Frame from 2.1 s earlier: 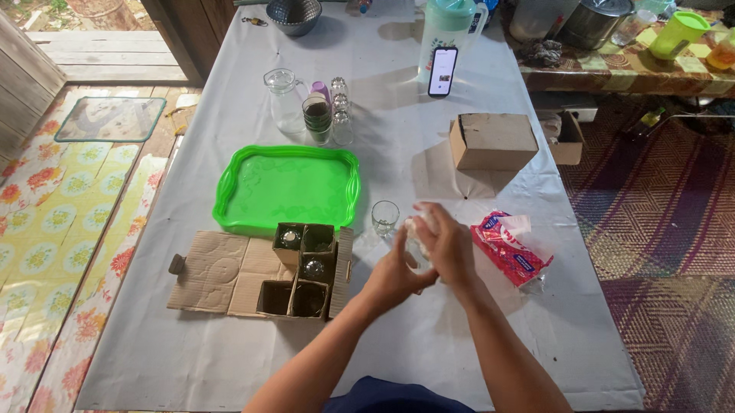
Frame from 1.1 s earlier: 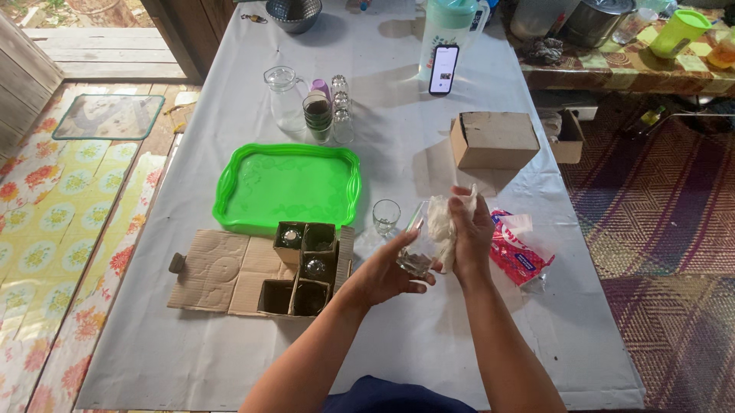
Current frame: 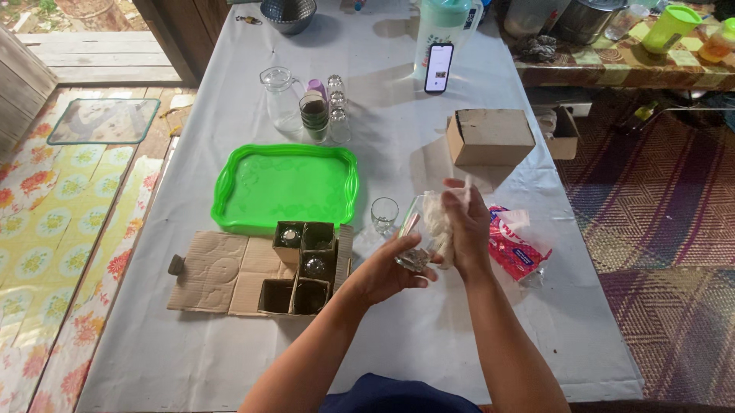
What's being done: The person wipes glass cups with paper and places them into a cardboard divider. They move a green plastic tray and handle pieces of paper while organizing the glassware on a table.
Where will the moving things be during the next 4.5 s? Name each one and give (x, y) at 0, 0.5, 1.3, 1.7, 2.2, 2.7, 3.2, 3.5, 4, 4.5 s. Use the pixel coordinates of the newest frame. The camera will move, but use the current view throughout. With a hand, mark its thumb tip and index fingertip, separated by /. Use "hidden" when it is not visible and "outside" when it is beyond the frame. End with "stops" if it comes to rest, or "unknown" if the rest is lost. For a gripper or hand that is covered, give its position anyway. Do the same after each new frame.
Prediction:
clear drinking glass: (420, 235) (418, 240) (413, 244) (408, 245) (400, 247) (423, 253) (419, 246) (421, 252) stops
crumpled white tissue: (439, 221) (436, 224) (440, 229) (411, 206) (401, 220) (432, 246) (448, 242) (443, 245) (450, 243) (435, 237)
left hand: (416, 236)/(424, 219) (406, 231)/(428, 244) (394, 232)/(424, 225) (385, 225)/(419, 242) (379, 230)/(399, 224) (426, 257)/(412, 222) (409, 237)/(445, 233) (408, 236)/(428, 239) (405, 227)/(426, 222) (437, 267)/(411, 216)
right hand: (448, 195)/(448, 184) (442, 201)/(441, 194) (454, 198)/(450, 191) (410, 217)/(407, 204) (403, 239)/(394, 221) (423, 211)/(431, 224) (464, 202)/(456, 203) (447, 205)/(445, 200) (455, 202)/(452, 196) (434, 213)/(438, 204)

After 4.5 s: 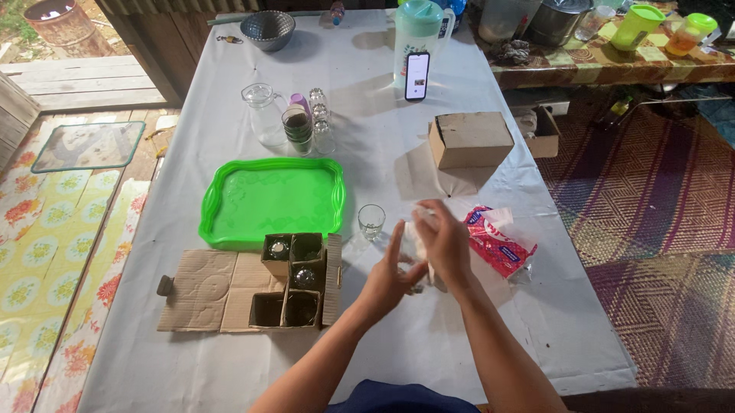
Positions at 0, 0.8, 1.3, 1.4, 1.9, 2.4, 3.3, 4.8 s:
clear drinking glass: (412, 256) (441, 251) (472, 248) (468, 243) (496, 261) (484, 267) (488, 247) (469, 242)
crumpled white tissue: (421, 239) (457, 250) (499, 207) (489, 214) (495, 262) (491, 268) (489, 250) (479, 244)
left hand: (426, 268)/(398, 220) (453, 279)/(429, 229) (485, 275)/(457, 232) (482, 267)/(452, 221) (506, 285)/(498, 241) (465, 241)/(463, 245) (479, 241)/(458, 235) (464, 250)/(445, 220)
right hand: (419, 215)/(423, 206) (452, 213)/(446, 211) (516, 217)/(525, 199) (508, 226)/(507, 215) (555, 250)/(492, 246) (512, 307)/(473, 268) (485, 274)/(484, 252) (519, 232)/(473, 228)

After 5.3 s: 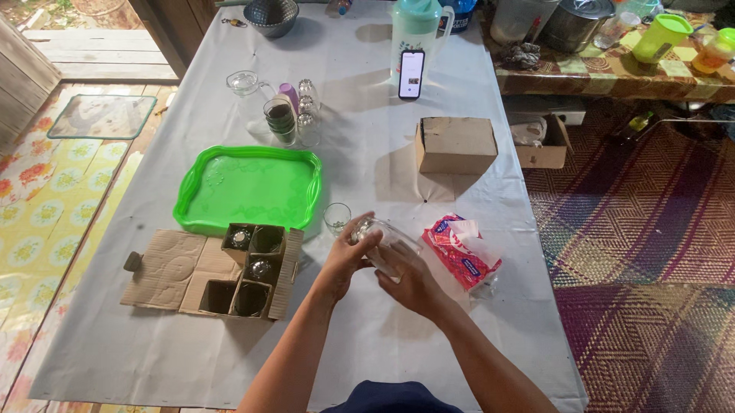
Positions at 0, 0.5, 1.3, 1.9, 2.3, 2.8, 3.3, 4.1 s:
clear drinking glass: (384, 244) (363, 284) (373, 253) (384, 257) (382, 256) (389, 256) (410, 242) (403, 238)
crumpled white tissue: (393, 250) (388, 262) (385, 210) (388, 233) (383, 236) (394, 235) (431, 217) (421, 226)
left hand: (377, 234)/(371, 215) (367, 243)/(390, 253) (347, 222)/(379, 222) (389, 257)/(377, 216) (395, 265)/(372, 217) (406, 265)/(379, 217) (367, 225)/(401, 225) (381, 234)/(409, 226)
right hand: (375, 277)/(372, 243) (379, 288)/(376, 259) (380, 217)/(374, 207) (397, 212)/(388, 213) (381, 223)/(375, 204) (392, 222)/(388, 203) (450, 199)/(445, 187) (430, 209)/(428, 190)

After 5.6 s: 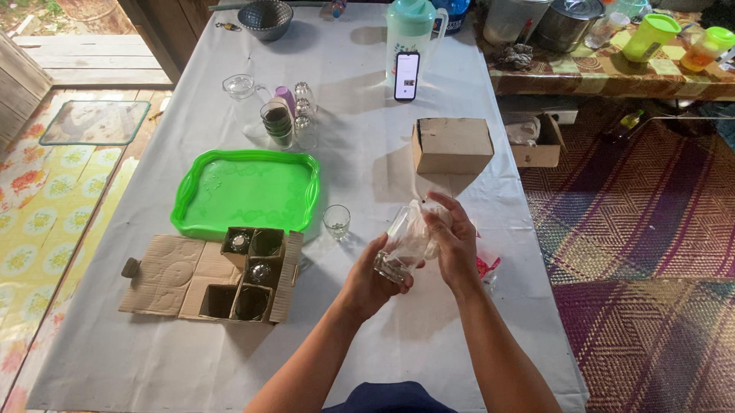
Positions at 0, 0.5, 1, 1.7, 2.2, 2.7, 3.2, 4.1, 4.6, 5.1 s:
clear drinking glass: (403, 244) (410, 248) (407, 254) (422, 261) (434, 259) (440, 268) (439, 273) (439, 288) (433, 287) (424, 281)
crumpled white tissue: (419, 229) (418, 236) (421, 238) (432, 240) (453, 241) (447, 254) (456, 256) (442, 266) (434, 266) (432, 252)
left hand: (381, 235)/(412, 239) (425, 278)/(400, 226) (420, 259)/(395, 226) (432, 276)/(405, 228) (415, 249)/(436, 250) (464, 294)/(418, 242) (424, 259)/(444, 260) (432, 277)/(415, 252) (443, 283)/(426, 253) (389, 261)/(422, 255)
right hand: (429, 215)/(430, 195) (425, 219)/(422, 204) (420, 227)/(416, 207) (438, 226)/(434, 205) (461, 225)/(458, 205) (439, 249)/(432, 230) (459, 236)/(450, 220) (440, 259)/(434, 245) (433, 259)/(425, 245) (430, 252)/(426, 242)

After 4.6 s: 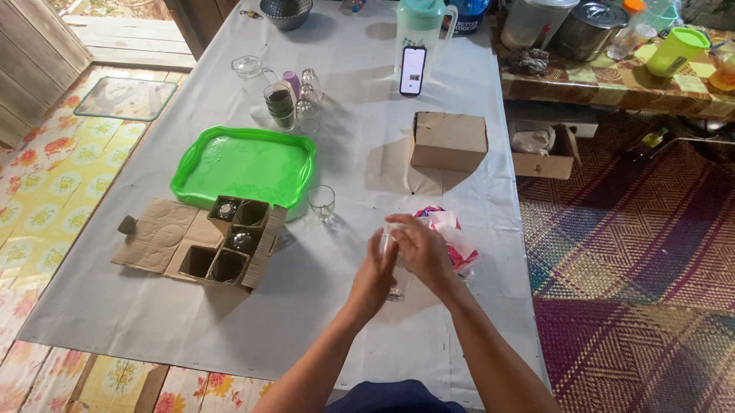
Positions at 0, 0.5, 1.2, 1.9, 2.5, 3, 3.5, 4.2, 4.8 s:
clear drinking glass: (395, 262) (389, 257) (351, 242) (359, 244) (343, 243) (341, 220) (341, 224) (354, 222) (354, 218)
crumpled white tissue: (395, 239) (394, 225) (348, 218) (363, 221) (350, 218) (345, 218) (354, 225) (368, 206) (369, 212)
left hand: (402, 256)/(395, 231) (357, 233)/(392, 233) (328, 219)/(357, 217) (335, 216)/(372, 224) (326, 210)/(355, 215) (341, 247)/(335, 191) (347, 253)/(348, 195) (368, 245)/(338, 198) (334, 197)/(364, 200)
right hand: (394, 231)/(390, 218) (392, 225)/(390, 215) (334, 255)/(329, 237) (376, 198)/(366, 194) (356, 194)/(351, 180) (357, 212)/(349, 221) (345, 254)/(351, 226) (360, 193)/(367, 205) (353, 209)/(359, 191)

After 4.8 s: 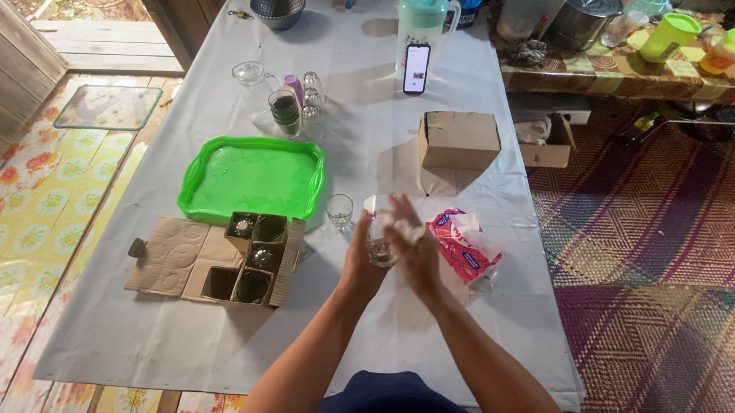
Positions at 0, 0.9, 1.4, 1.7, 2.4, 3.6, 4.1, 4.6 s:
clear drinking glass: (381, 232) (416, 249) (391, 259) (384, 271) (397, 280) (404, 273) stops
crumpled white tissue: (403, 228) (415, 219) (408, 248) (399, 256) (406, 270) (418, 254) stops
left hand: (361, 213)/(389, 211) (417, 237)/(396, 215) (373, 244)/(392, 237) (354, 259)/(367, 246) (375, 266)/(379, 248) (382, 260)/(389, 246) (391, 256)/(403, 245) (389, 255)/(413, 240)
right hand: (387, 226)/(389, 206) (409, 213)/(405, 210) (400, 235)/(395, 212) (384, 249)/(381, 248) (396, 266)/(389, 264) (408, 243)/(404, 235) (419, 240)/(412, 236) (419, 241)/(413, 235)

